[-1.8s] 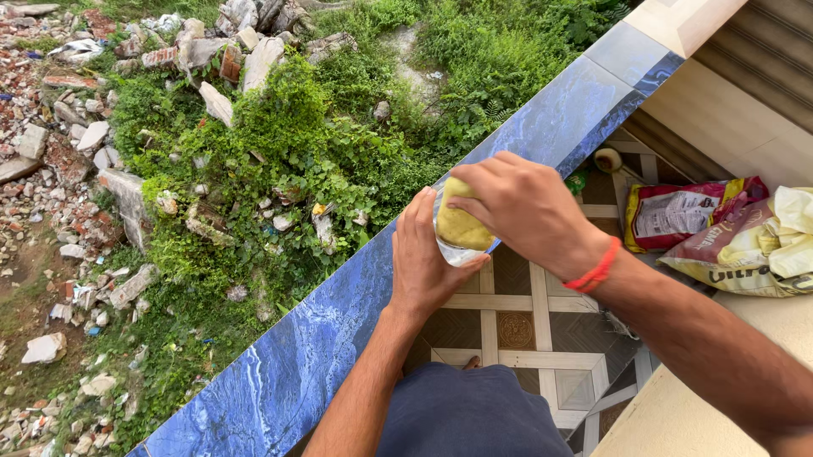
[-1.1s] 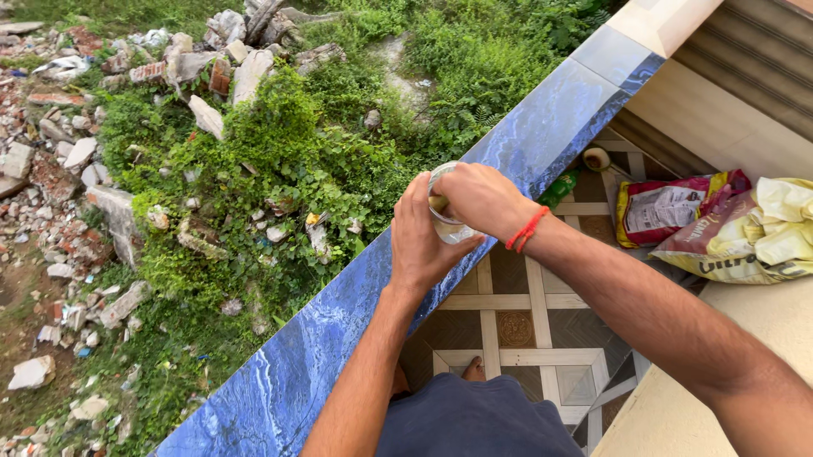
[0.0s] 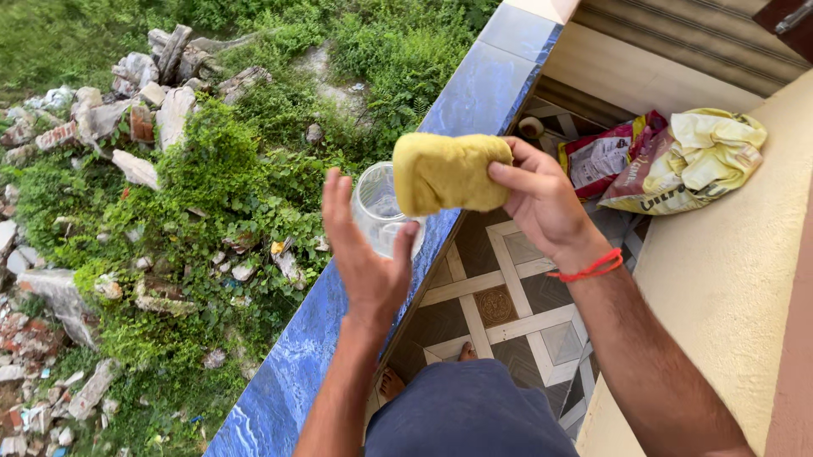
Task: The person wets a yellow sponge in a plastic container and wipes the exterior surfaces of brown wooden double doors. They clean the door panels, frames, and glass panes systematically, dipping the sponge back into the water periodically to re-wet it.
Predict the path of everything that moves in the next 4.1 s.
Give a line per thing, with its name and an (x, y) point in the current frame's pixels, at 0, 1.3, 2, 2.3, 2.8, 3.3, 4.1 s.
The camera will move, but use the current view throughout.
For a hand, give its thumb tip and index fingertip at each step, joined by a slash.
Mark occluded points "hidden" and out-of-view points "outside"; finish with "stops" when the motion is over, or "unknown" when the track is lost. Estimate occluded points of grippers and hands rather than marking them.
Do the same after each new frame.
yellow sponge: (450, 173) (807, 186) outside outside outside outside outside
left hand: (416, 218)/(341, 178) (745, 165)/(714, 108) outside outside outside outside outside
right hand: (498, 162)/(479, 144) outside/(808, 139) outside outside outside outside outside

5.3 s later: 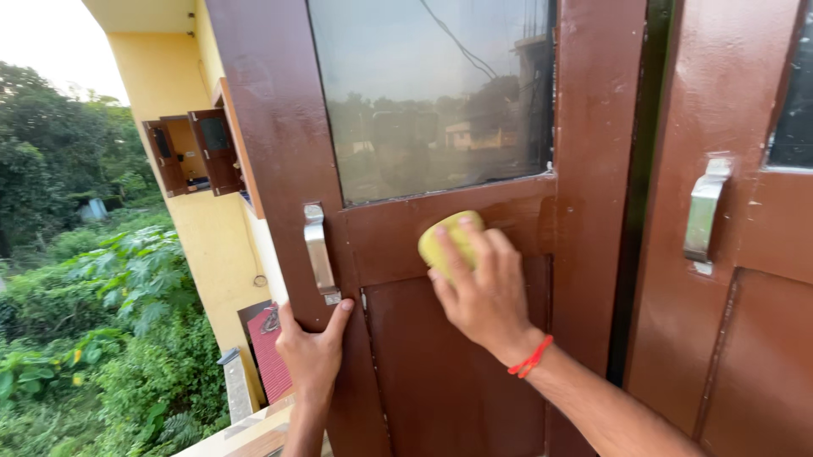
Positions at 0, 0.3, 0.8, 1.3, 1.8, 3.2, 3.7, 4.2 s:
yellow sponge: (451, 242) (556, 183) (412, 271) (549, 149) (552, 233) (607, 96) (604, 251) (596, 203)
right hand: (439, 270)/(440, 228) (535, 198)/(566, 159) (416, 296)/(405, 262) (541, 166)/(549, 126) (547, 256)/(550, 227) (601, 107)/(616, 62) (594, 262)/(605, 227) (575, 219)/(606, 175)

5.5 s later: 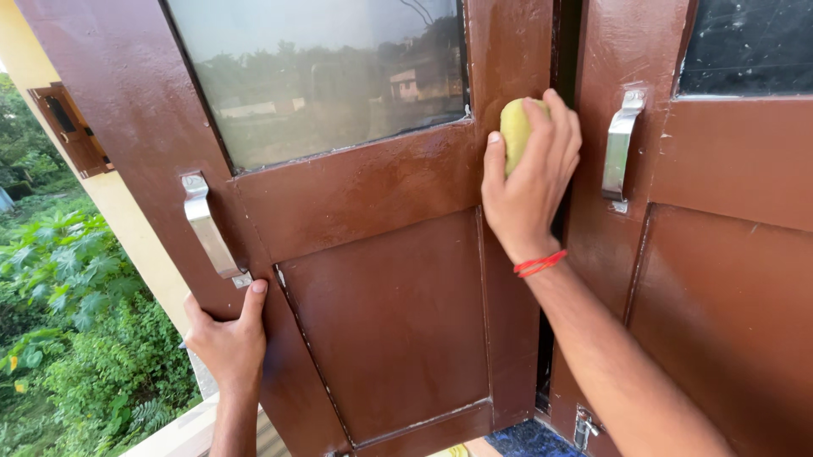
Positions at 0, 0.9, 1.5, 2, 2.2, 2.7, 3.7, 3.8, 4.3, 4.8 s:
yellow sponge: (522, 131) (363, 157) (296, 299) (481, 158) (488, 222) (490, 161) (433, 249) (428, 252) (305, 284) (348, 401)
right hand: (497, 136)/(530, 99) (341, 177)/(339, 139) (297, 314)/(265, 298) (470, 171)/(484, 130) (477, 240)/(481, 207) (481, 177)/(490, 138) (419, 255)/(432, 229) (411, 258)/(424, 232) (295, 309)/(288, 273) (355, 417)/(339, 394)

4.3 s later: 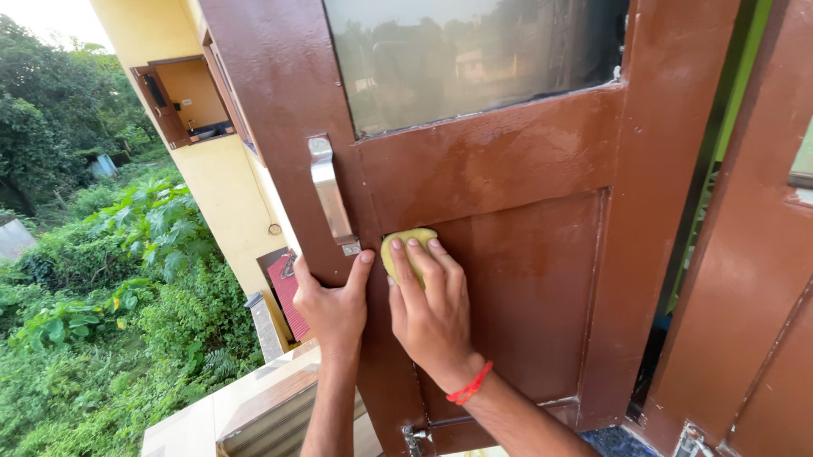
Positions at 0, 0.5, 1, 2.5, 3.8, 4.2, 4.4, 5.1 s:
yellow sponge: (408, 255) (435, 378) (416, 316) (656, 131) outside outside (360, 37) outside
left hand: (366, 249)/(326, 245) (368, 251)/(326, 247) (370, 252)/(327, 246) (348, 256)/(310, 253) (344, 146)/(309, 138) (340, 150)/(313, 141) (336, 152)/(313, 141) (331, 156)/(314, 143)
right hand: (394, 280)/(394, 241) (440, 395)/(427, 370) (416, 341)/(407, 313) (635, 145)/(681, 95) outside (407, 16)/outside (377, 65)/(336, 16) outside

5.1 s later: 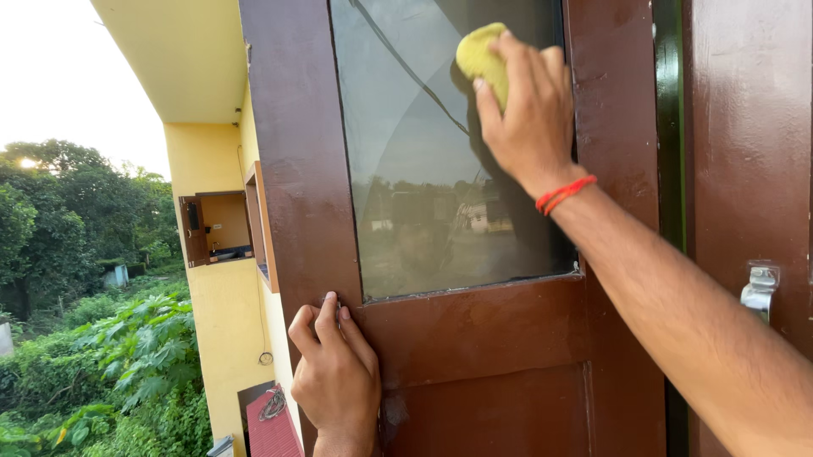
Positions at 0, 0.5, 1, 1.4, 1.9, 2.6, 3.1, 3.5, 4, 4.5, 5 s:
yellow sponge: (485, 61) (416, 138) (501, 35) (366, 153) (441, 136) outside outside outside outside outside outside
left hand: (339, 313)/(326, 301) (335, 307)/(318, 288) (341, 307)/(314, 277) (340, 304)/(315, 274) (342, 304)/(317, 274) (382, 143)/(330, 86) (384, 128)/(329, 77) (359, 111)/(299, 78) (368, 107)/(313, 59) (390, 43)/(354, 64) (375, 7)/outside
right hand: (485, 85)/(495, 43) (432, 162)/(418, 136) (493, 63)/(503, 23) (369, 194)/(355, 150) (456, 163)/(444, 130) (469, 3)/outside (370, 14)/outside outside outside outside outside

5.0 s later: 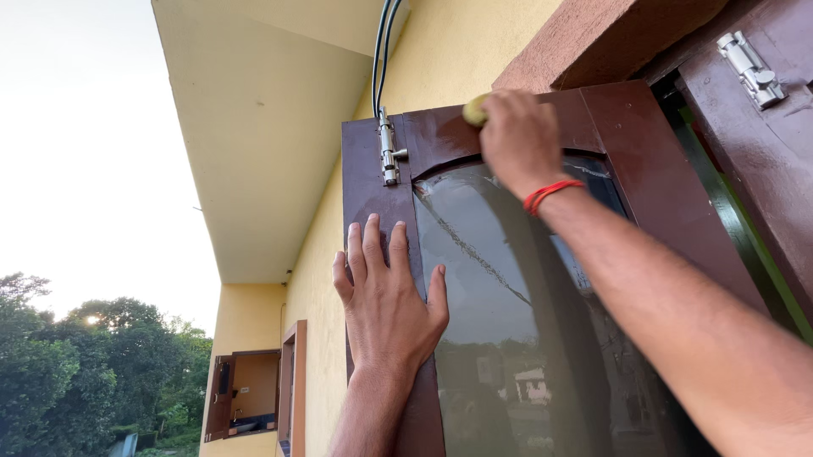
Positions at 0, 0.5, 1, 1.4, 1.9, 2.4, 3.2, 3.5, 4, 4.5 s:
yellow sponge: (480, 110) (526, 109) (482, 119) (407, 124) (367, 235) (362, 288) (361, 402) outside (327, 396) outside
left hand: (433, 270)/(392, 225) (432, 270)/(390, 227) (440, 267)/(398, 231) (436, 268)/(395, 240) (403, 315)/(368, 280) (391, 436)/(338, 386) outside outside outside outside
right hand: (489, 120)/(484, 110) (518, 127)/(528, 102) (479, 134)/(490, 102) (412, 134)/(414, 110) (370, 251)/(359, 224) (365, 312)/(353, 273) (369, 436)/(351, 387) outside (332, 425)/(317, 383) outside

